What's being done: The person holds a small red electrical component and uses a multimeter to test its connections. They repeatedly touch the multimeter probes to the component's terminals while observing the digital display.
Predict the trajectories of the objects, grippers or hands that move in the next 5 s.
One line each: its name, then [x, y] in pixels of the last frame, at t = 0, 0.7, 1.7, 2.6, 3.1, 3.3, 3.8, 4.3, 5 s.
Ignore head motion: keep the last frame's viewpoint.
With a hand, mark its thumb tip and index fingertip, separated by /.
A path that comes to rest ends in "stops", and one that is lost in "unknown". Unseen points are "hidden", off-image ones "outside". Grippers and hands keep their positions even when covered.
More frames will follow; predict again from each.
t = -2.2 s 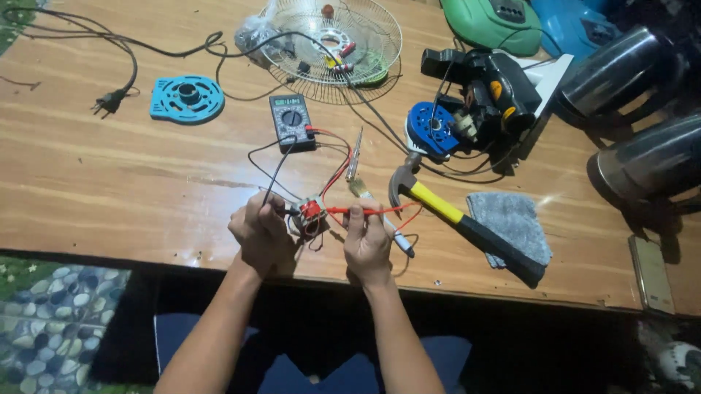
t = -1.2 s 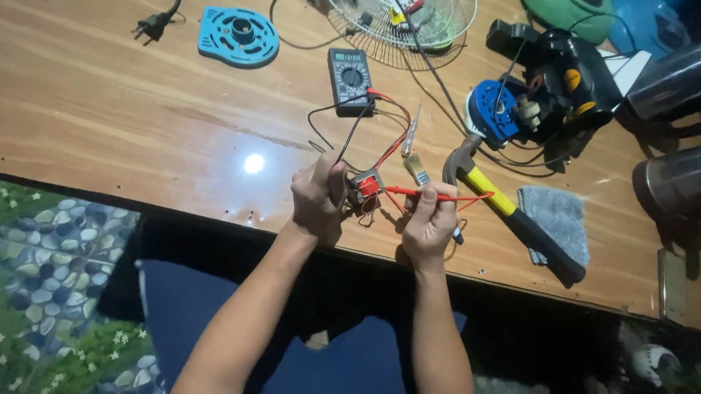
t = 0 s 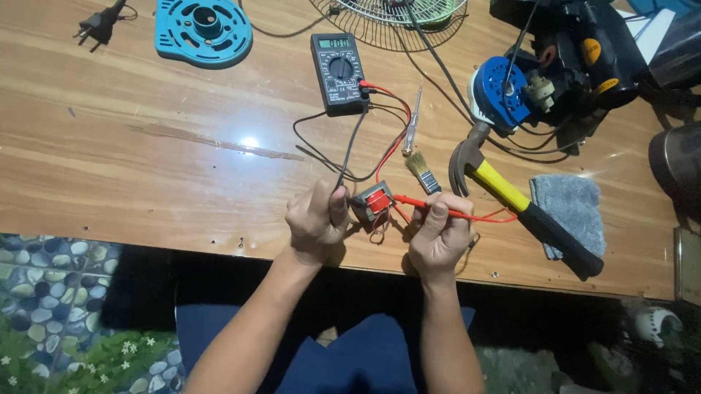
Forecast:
left hand: [341, 196]/[342, 197] [337, 197]/[340, 196] [346, 196]/[350, 191] [349, 189]/[352, 186] [342, 186]/[346, 189] [341, 187]/[347, 188] [342, 187]/[348, 188] [348, 188]/[351, 187] [351, 194]/[357, 191]

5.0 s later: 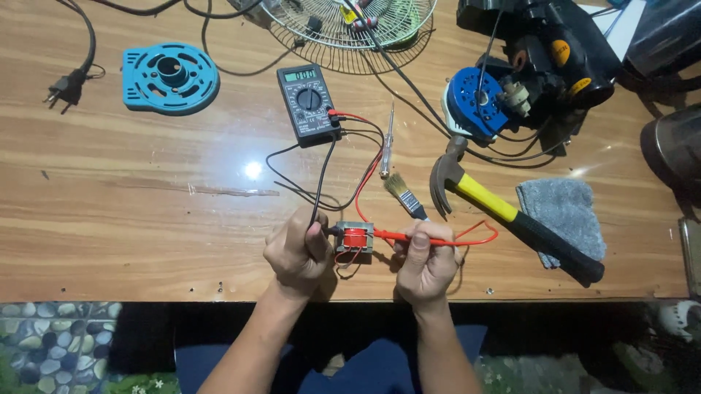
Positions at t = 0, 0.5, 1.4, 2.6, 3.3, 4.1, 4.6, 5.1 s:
left hand: [317, 230]/[328, 224] [312, 228]/[322, 225] [311, 232]/[323, 229] [317, 238]/[330, 229] [306, 236]/[317, 231] [312, 234]/[320, 227] [314, 240]/[323, 232] [315, 245]/[329, 239]

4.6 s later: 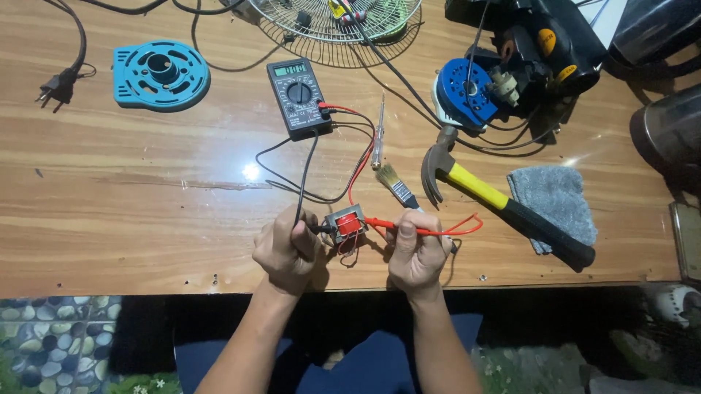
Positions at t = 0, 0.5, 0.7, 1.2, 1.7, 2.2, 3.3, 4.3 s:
left hand: [304, 227]/[314, 221] [305, 232]/[320, 227] [311, 240]/[324, 226] [308, 245]/[322, 230] [305, 239]/[315, 231] [307, 236]/[317, 230] stops

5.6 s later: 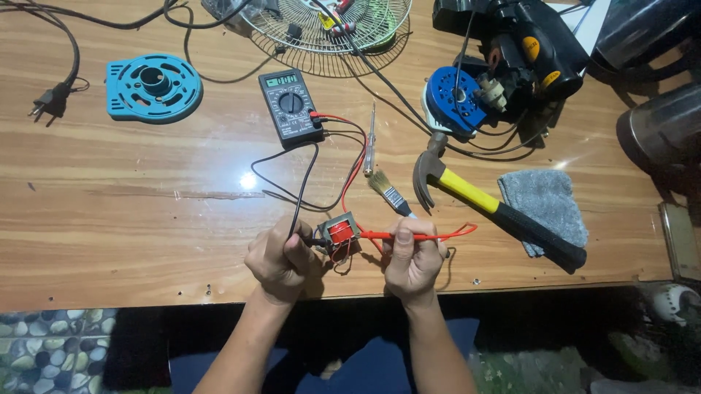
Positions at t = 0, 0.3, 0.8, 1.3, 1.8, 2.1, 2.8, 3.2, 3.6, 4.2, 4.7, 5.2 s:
black multimeter probe: [307, 241] [307, 241] [305, 241] [307, 243] [312, 249] [310, 248] [323, 247] [334, 248] [329, 247] [326, 244] [307, 244] [311, 244]
left hand: [295, 240]/[309, 239] [295, 238]/[310, 238] [293, 240]/[308, 238] [294, 241]/[308, 238] [309, 255]/[321, 245] [305, 260]/[320, 247] [324, 258]/[326, 240] [334, 259]/[332, 242] [337, 261]/[332, 242] [331, 261]/[325, 242] [304, 263]/[305, 238] [306, 251]/[315, 237]
right hand: [411, 228]/[394, 235] [411, 228]/[395, 237] [410, 228]/[394, 237] [409, 233]/[394, 240] [397, 236]/[386, 245] [409, 239]/[393, 247] [408, 238]/[395, 246] [409, 237]/[395, 243] stops

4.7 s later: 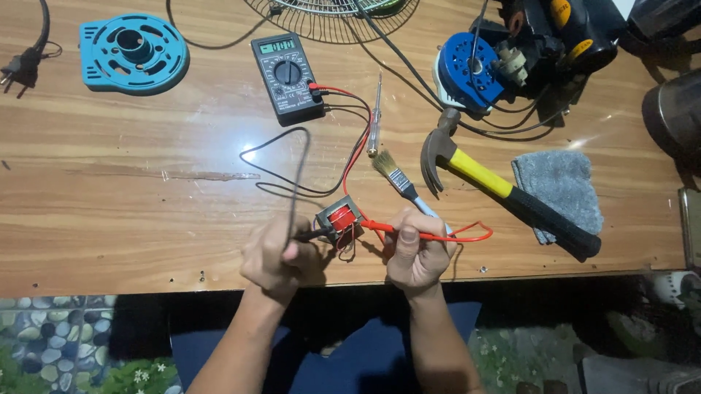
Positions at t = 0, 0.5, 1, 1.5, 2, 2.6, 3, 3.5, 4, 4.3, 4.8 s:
left hand: [302, 257]/[303, 228] [303, 246]/[314, 227] [308, 248]/[317, 227] [310, 260]/[317, 233] [301, 263]/[317, 233] [288, 232]/[305, 226] [292, 230]/[309, 230] [289, 225]/[307, 228] [289, 224]/[304, 225] [292, 226]/[302, 224] [292, 227]/[307, 228]
right hand: [411, 227]/[397, 232] [414, 224]/[399, 231] [414, 223]/[398, 231] [414, 224]/[397, 230] [418, 225]/[400, 235] [417, 230]/[403, 233] [425, 225]/[404, 240] [426, 223]/[405, 238] stops

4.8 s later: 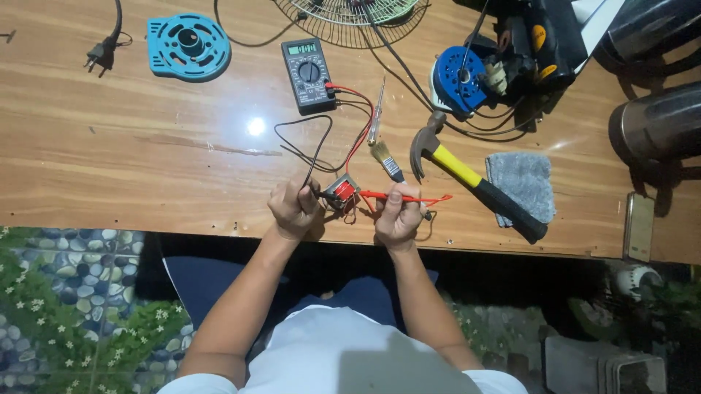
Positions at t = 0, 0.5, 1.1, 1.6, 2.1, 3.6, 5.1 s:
small red transformer with metal core: [344, 190] [344, 190] [344, 190] [344, 190] [344, 190] [344, 190] [358, 191]
black multimeter probe: [319, 194] [318, 195] [319, 196] [309, 192] [311, 192] [308, 190] [303, 190]
left hand: [307, 189]/[317, 192] [307, 190]/[316, 192] [304, 190]/[315, 190] [293, 185]/[306, 184] [298, 184]/[309, 183] [286, 181]/[304, 183] [281, 181]/[298, 185]
right hand: [401, 190]/[388, 197] [399, 190]/[387, 196] [401, 190]/[388, 197] [403, 190]/[388, 194] [395, 188]/[383, 192] [370, 190]/[368, 195] [372, 190]/[369, 223]

